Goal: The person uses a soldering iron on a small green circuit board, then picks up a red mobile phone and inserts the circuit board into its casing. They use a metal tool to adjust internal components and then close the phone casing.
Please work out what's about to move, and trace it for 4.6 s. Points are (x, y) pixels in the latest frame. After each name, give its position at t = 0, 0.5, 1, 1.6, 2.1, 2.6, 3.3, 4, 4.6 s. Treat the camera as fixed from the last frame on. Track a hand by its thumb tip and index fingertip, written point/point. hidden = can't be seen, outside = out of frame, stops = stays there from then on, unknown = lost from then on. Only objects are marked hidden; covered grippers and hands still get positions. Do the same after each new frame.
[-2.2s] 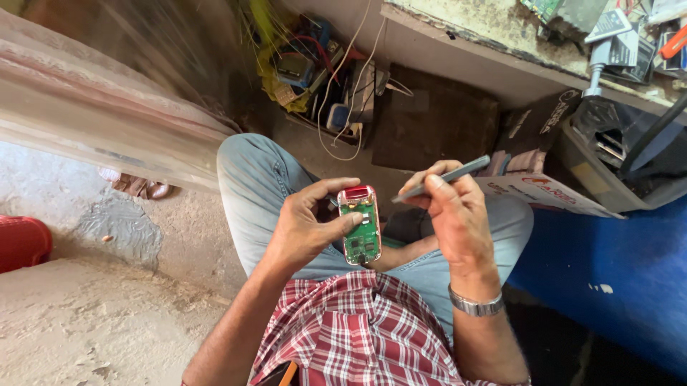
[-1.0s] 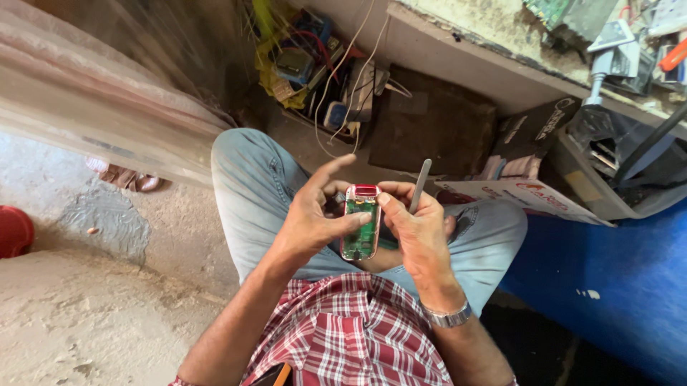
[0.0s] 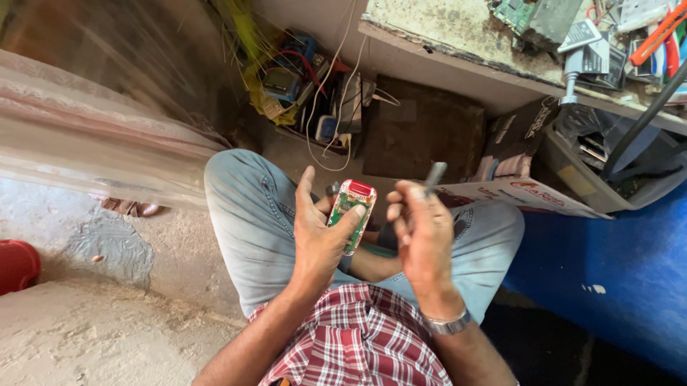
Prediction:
metal tweezers: (428, 187) (436, 202) (426, 209) (426, 207) (428, 201) (426, 201) (425, 200) (429, 205) (392, 200)
left hand: (359, 210)/(312, 170) (359, 209)/(318, 164) (359, 209)/(314, 163) (361, 211)/(317, 165) (360, 214)/(321, 166) (361, 215)/(325, 167) (363, 215)/(326, 168) (363, 214)/(327, 166) (359, 216)/(312, 165)
right hand: (417, 191)/(399, 186) (419, 203)/(419, 195) (397, 206)/(403, 200) (397, 200)/(400, 198) (401, 198)/(401, 198) (398, 199)/(400, 199) (398, 199)/(400, 201) (402, 202)/(404, 201) (376, 208)/(376, 204)

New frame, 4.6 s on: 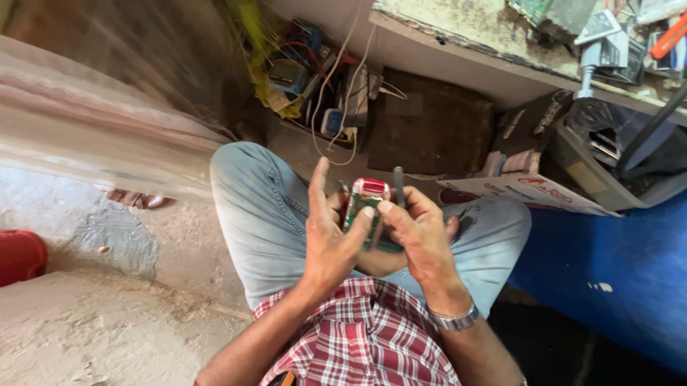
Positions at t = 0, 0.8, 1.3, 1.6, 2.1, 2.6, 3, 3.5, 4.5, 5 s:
metal tweezers: (400, 195) (416, 194) (409, 195) (408, 195) (409, 195) (405, 193) (414, 200) (408, 198) (404, 199) (400, 205)
small black phone component: (343, 188) (348, 196) (364, 199) (376, 200) (373, 192) (365, 212) (366, 203) (361, 204) stops
left hand: (367, 211)/(320, 159) (342, 209)/(337, 187) (357, 200)/(343, 151) (368, 200)/(369, 157) (362, 214)/(344, 163) (364, 226)/(355, 185) (364, 218)/(344, 177) (362, 220)/(339, 174) (362, 219)/(356, 198) (357, 218)/(347, 202)
right hand: (384, 203)/(384, 199) (394, 204)/(393, 199) (388, 206)/(387, 202) (387, 206)/(385, 202) (388, 206)/(386, 201) (380, 199)/(385, 185) (386, 205)/(389, 193) (381, 201)/(383, 194) (376, 203)/(380, 198) (372, 212)/(381, 193)

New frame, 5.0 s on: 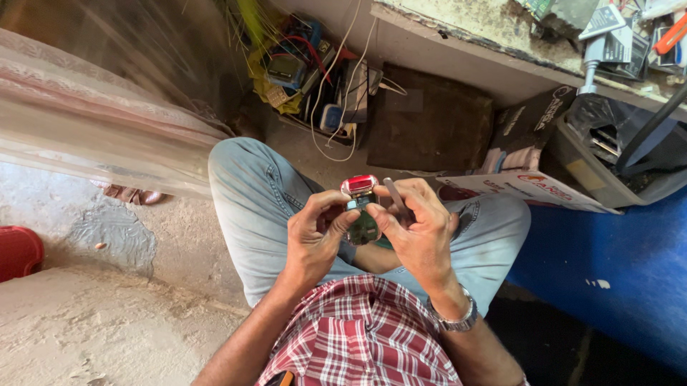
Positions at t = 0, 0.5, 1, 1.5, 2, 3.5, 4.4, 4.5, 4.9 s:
metal tweezers: (398, 202) (394, 206) (392, 204) (391, 205) (388, 203) (386, 216) (383, 222) stops
right hand: (370, 209)/(379, 190) (373, 207)/(379, 192) (374, 204)/(383, 197) (374, 204)/(383, 197) (372, 203)/(382, 194) (369, 215)/(379, 204) (371, 215)/(377, 208) stops

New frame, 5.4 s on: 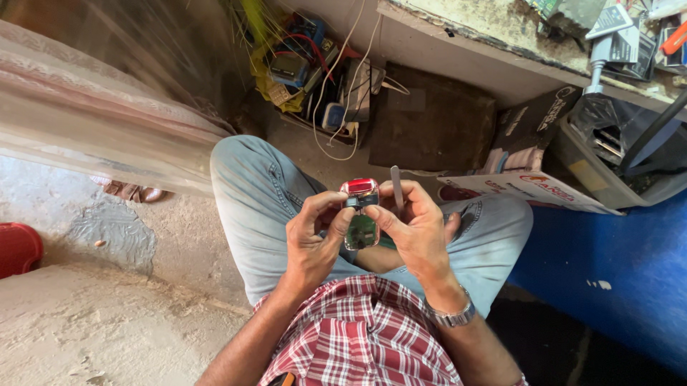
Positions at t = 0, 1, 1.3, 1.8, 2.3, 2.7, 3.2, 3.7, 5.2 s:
red mobile phone with green circuit board: (361, 214) (362, 219) (361, 220) (361, 223) (360, 225) (363, 228) (362, 228) (365, 224) (342, 208)
metal tweezers: (398, 193) (390, 194) (384, 196) (383, 197) (383, 196) (385, 196) (384, 195) (391, 189) outside
small black phone component: (362, 200) (362, 211) (361, 212) (363, 213) (362, 212) (360, 215) (363, 214) (367, 208) (343, 192)
left hand: (350, 214)/(342, 196) (349, 213)/(343, 185) (349, 211)/(351, 193) (357, 211)/(354, 195) (354, 208)/(352, 196) (347, 210)/(355, 200) (356, 207)/(359, 196) (355, 207)/(364, 208) (329, 194)/(338, 189)
right hand: (372, 209)/(380, 191) (375, 212)/(374, 195) (375, 215)/(369, 198) (373, 209)/(368, 195) (375, 210)/(368, 197) (373, 208)/(369, 197) (372, 206)/(368, 198) (378, 203)/(374, 197) (463, 42)/(476, 37)

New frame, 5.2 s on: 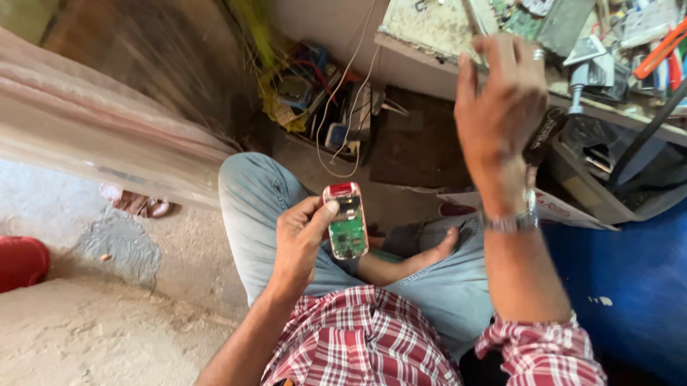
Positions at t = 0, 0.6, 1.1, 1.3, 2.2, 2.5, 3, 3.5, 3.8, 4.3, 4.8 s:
red mobile phone with green circuit board: (346, 221) (356, 208) (345, 212) (347, 216) (338, 207) (341, 206) (344, 203) (344, 203) (345, 203) (341, 206) (338, 210)
metal tweezers: (472, 21) (498, 46) stops
small black phone component: (347, 205) (358, 191) (341, 196) (343, 200) (336, 190) hidden hidden hidden hidden hidden hidden
white phone back casing: hidden hidden outside outside (640, 42) (359, 203) (345, 205) (344, 205) (345, 205) (342, 208) (338, 212)
left hand: (333, 207)/(342, 202) (343, 194)/(353, 193) (342, 201)/(351, 186) (344, 205)/(352, 191) (320, 192)/(339, 176) (314, 182)/(348, 171) (337, 193)/(343, 174) (340, 200)/(339, 175) (334, 197)/(340, 175) (329, 199)/(339, 179) (327, 202)/(339, 186)
right hand: (461, 67)/(472, 63) (378, 222)/(370, 213) (471, 155)/(482, 147) (565, 14)/(579, 16) outside/(597, 28) (393, 218)/(388, 222) (374, 224)/(388, 212) (351, 238)/(373, 207) (351, 239)/(372, 208) (349, 243)/(368, 210) (342, 246)/(364, 216)

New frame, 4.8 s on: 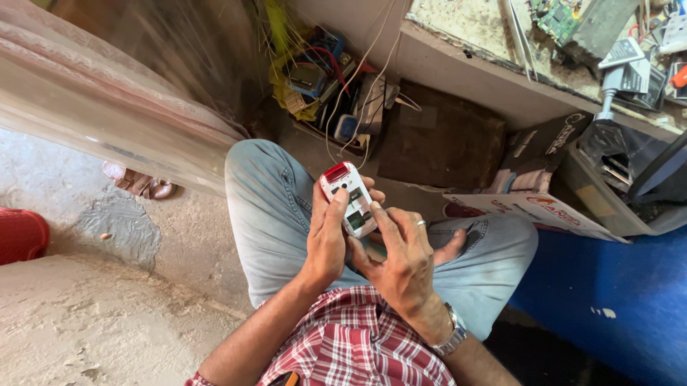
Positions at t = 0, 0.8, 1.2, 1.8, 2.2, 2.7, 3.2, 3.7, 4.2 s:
red mobile phone with green circuit board: (350, 199) (348, 202) (344, 201) (352, 213) (352, 217) (355, 221) (366, 219) (342, 225) (316, 232)
white phone back casing: (351, 200) (349, 203) (347, 202) (354, 217) (353, 225) (356, 228) (368, 224) (344, 229) (317, 237)
left hand: (340, 191)/(352, 176) (336, 192)/(346, 170) (326, 189)/(347, 178) (324, 207)/(338, 191) (332, 215)/(340, 205) (337, 215)/(342, 208) (352, 232)/(356, 205) (338, 227)/(336, 210) (312, 236)/(312, 218)
right hand: (352, 237)/(377, 206) (348, 241)/(371, 200) (368, 230)/(361, 228) (383, 232)/(380, 224) (381, 243)/(376, 216) (383, 237)/(376, 216) (376, 238)/(380, 210) (343, 233)/(336, 217) (320, 239)/(312, 226)

